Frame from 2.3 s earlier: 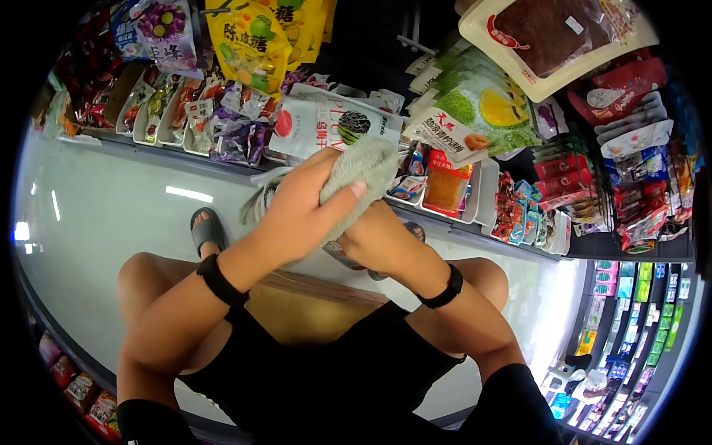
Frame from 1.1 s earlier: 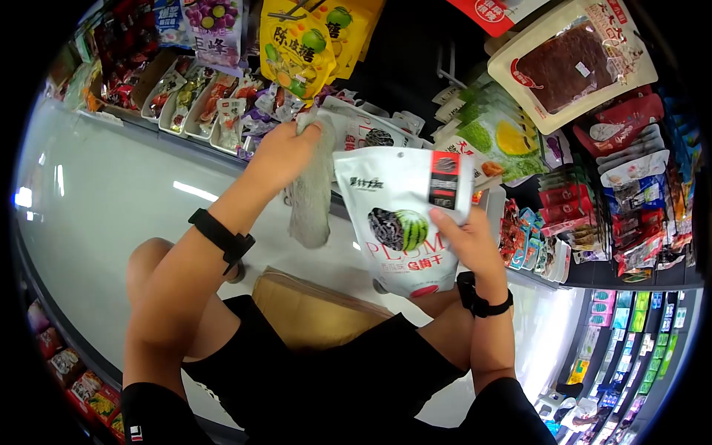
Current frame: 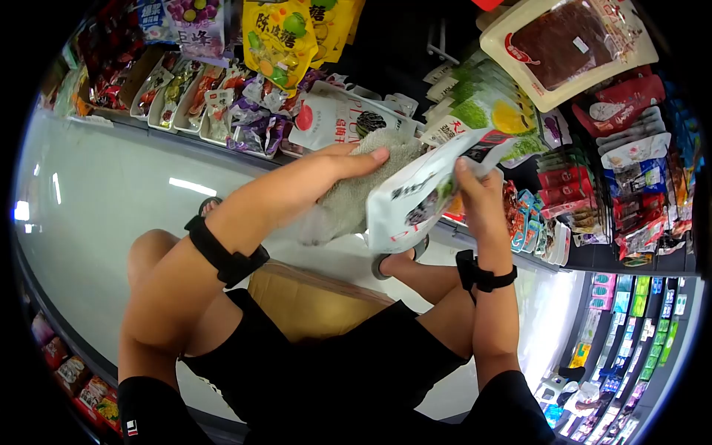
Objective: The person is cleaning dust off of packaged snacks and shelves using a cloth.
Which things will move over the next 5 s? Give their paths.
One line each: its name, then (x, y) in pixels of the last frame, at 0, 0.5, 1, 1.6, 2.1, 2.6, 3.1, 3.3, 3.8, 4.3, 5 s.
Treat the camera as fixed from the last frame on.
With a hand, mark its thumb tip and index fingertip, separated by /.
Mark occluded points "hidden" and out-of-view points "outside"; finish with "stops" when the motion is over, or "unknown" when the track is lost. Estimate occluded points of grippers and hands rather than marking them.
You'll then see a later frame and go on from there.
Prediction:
gray cleaning cloth: (356, 189) (387, 173) (367, 130) (371, 148) (362, 137) (398, 158) (415, 210) (401, 201) (422, 204) (393, 190) (404, 169)
white dried plum pouch: (423, 191) (403, 216) (413, 220) (410, 219) (441, 215) (430, 205) (470, 185) (464, 179) (433, 139) (445, 180) (439, 151)
left hand: (388, 151)/(392, 166) (401, 154)/(410, 163) (383, 155)/(383, 137) (385, 172)/(385, 151) (372, 151)/(372, 141) (409, 196)/(399, 161) (396, 260)/(407, 231) (393, 252)/(399, 217) (399, 256)/(404, 232) (397, 229)/(381, 202) (403, 222)/(390, 177)
right hand: (456, 160)/(445, 162) (436, 157)/(424, 146) (404, 154)/(398, 113) (392, 153)/(397, 104) (493, 143)/(445, 107) (452, 157)/(414, 131) (466, 147)/(454, 117) (461, 145)/(444, 122) (411, 165)/(407, 146) (451, 140)/(434, 129) (434, 136)/(404, 130)

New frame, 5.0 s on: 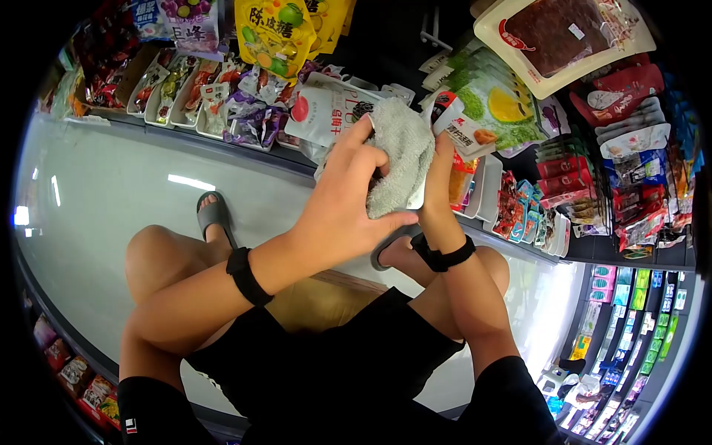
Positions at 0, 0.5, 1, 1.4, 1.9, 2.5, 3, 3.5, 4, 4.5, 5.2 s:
gray cleaning cloth: (398, 156) (395, 150) (344, 193) (346, 195) (340, 191) (338, 199) (337, 202) (337, 207) (336, 206) (352, 185) (364, 187)
white dried plum pouch: (435, 139) (443, 125) (394, 159) (397, 167) (386, 167) (389, 167) (386, 171) (388, 173) (385, 175) (424, 155) (437, 181)
left hand: (399, 210)/(384, 163) (393, 194)/(381, 141) (369, 133)/(362, 108) (383, 137)/(382, 121) (378, 126)/(376, 96) (377, 127)/(371, 109) (375, 132)/(376, 119) (377, 135)/(372, 129) (376, 136)/(368, 133) (364, 114)/(366, 119) (376, 145)/(386, 124)
right hand: (430, 123)/(400, 118) (429, 120)/(410, 123) (439, 123)/(421, 124) (435, 125)/(417, 127) (426, 130)/(410, 133) (430, 128)/(414, 133) (426, 127)/(412, 132) (426, 128)/(412, 134) (423, 128)/(406, 133) (452, 127)/(429, 127) (453, 140)/(432, 130)

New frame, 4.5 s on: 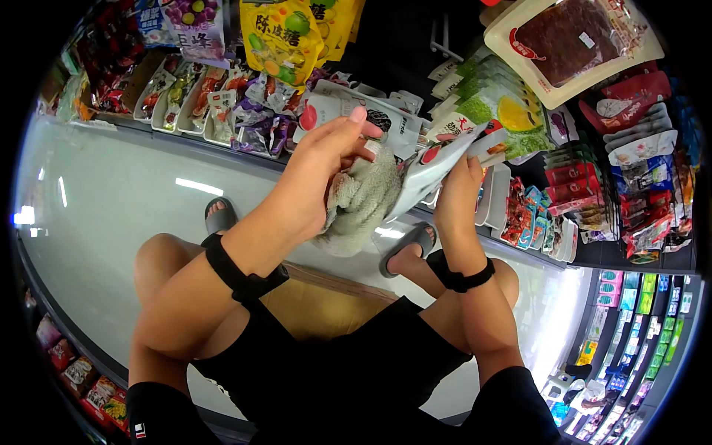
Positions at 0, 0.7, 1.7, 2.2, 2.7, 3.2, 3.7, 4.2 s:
gray cleaning cloth: (362, 200) (374, 203) (393, 172) (397, 149) (426, 139) (396, 147) (389, 156) (377, 162)
white dried plum pouch: (434, 167) (446, 194) (397, 242) (438, 211) (459, 213) (467, 209) (465, 203) (431, 198)
left hand: (374, 129)/(375, 133) (386, 161)/(397, 139) (389, 132)/(421, 89) (384, 183)/(363, 114) (365, 181)/(351, 171) (351, 166)/(361, 179) (382, 232)/(393, 197) (351, 212)/(361, 199)
right hand: (462, 139)/(439, 138) (463, 153)/(443, 143) (396, 158)/(384, 137) (472, 170)/(453, 153) (504, 167)/(482, 157) (513, 157)/(490, 157) (492, 163)/(469, 154) (444, 171)/(424, 169)

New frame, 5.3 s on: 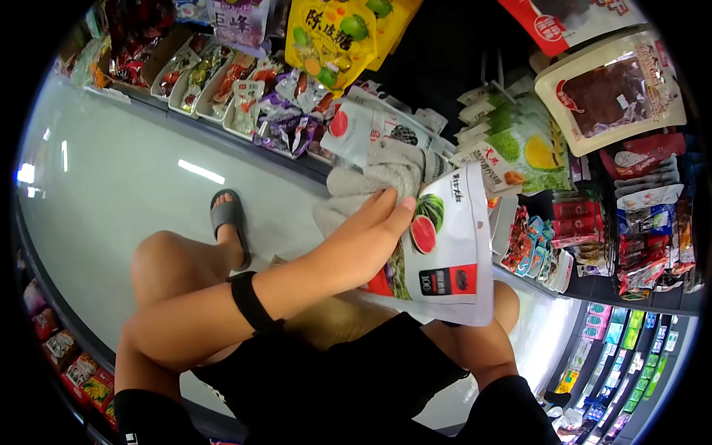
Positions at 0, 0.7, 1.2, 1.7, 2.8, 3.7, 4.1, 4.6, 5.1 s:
gray cleaning cloth: (378, 180) (453, 174) (414, 198) (341, 132) (377, 144) (462, 149) (453, 137) (438, 110) (440, 80)
white dried plum pouch: (434, 245) (495, 256) (432, 295) (411, 198) (426, 171) stops
left hand: (402, 199)/(398, 208) (404, 194)/(413, 208) (413, 177)/(413, 175) (318, 86)/(353, 87) (369, 111)/(380, 112) (446, 179)/(439, 126) (447, 132)/(439, 100) (402, 158)/(383, 132) (452, 88)/(455, 80)
right hand: (447, 207)/(413, 202) (541, 214)/(519, 195) (414, 250)/(395, 239) (457, 154)/(449, 172) (407, 185)/(396, 186) (524, 137)/(501, 133) (519, 108)/(495, 104) (511, 68)/(502, 53) (501, 48)/(495, 36)

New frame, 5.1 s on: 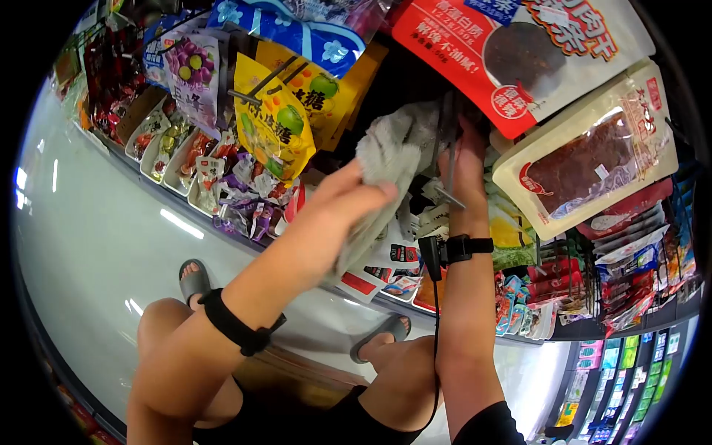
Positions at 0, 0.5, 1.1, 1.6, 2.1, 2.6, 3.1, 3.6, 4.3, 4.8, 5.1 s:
gray cleaning cloth: (389, 167) (407, 147) (408, 146) (407, 142) (380, 215) (362, 295) (379, 291) (449, 295) (409, 281) (394, 290) (416, 294)
gray metal display hook: (447, 150) (452, 153) (451, 156) (419, 169) (377, 228) (373, 322) (392, 311) (475, 295) (425, 293) (368, 299) (389, 318)
left hand: (387, 196)/(399, 175) (429, 205)/(424, 171) (437, 181)/(408, 176) (436, 187)/(416, 170) (366, 188)/(389, 190) (352, 226)/(383, 228) (380, 239)/(397, 229) (400, 305)/(407, 325) (386, 218)/(407, 209) (330, 186)/(355, 185) (359, 208)/(380, 211)
right hand: (464, 114)/(458, 100) (438, 125)/(445, 102) (479, 113)/(468, 102) (463, 98)/(447, 94) (413, 177)/(413, 162) (379, 289)/(397, 254) (381, 300)/(401, 263) (465, 280)/(475, 257) (401, 296)/(425, 270) (469, 311)/(466, 246) (409, 320)/(423, 273)

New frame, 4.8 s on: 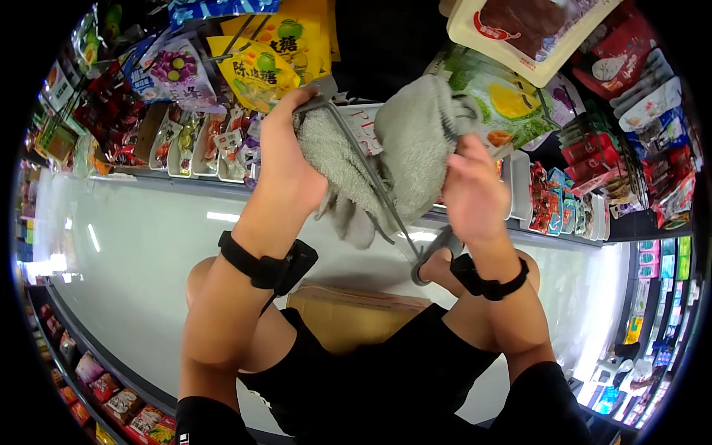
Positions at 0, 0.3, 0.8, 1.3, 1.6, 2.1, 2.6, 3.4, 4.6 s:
gray cleaning cloth: (389, 156) (413, 156) (375, 153) (351, 145) (376, 158) (384, 160) (336, 163) (332, 156) (324, 167)
gray metal display hook: (358, 161) (378, 171) (366, 147) (327, 134) (321, 158) (318, 153) (299, 165) (288, 159) (267, 152)
left hand: (305, 86)/(329, 81) (333, 93)/(355, 92) (319, 84)/(337, 79) (243, 66)/(270, 51) (223, 76)/(252, 60) (218, 72)/(247, 53) (219, 66)/(241, 54) (192, 73)/(209, 64) (172, 85)/(190, 69)
right hand: (469, 158)/(449, 101) (412, 181)/(414, 135) (380, 182)/(394, 143) (410, 208)/(419, 175) (481, 156)/(459, 145) (482, 180)/(454, 158) (401, 238)/(397, 208) (411, 190)/(384, 182) (386, 214)/(371, 192)

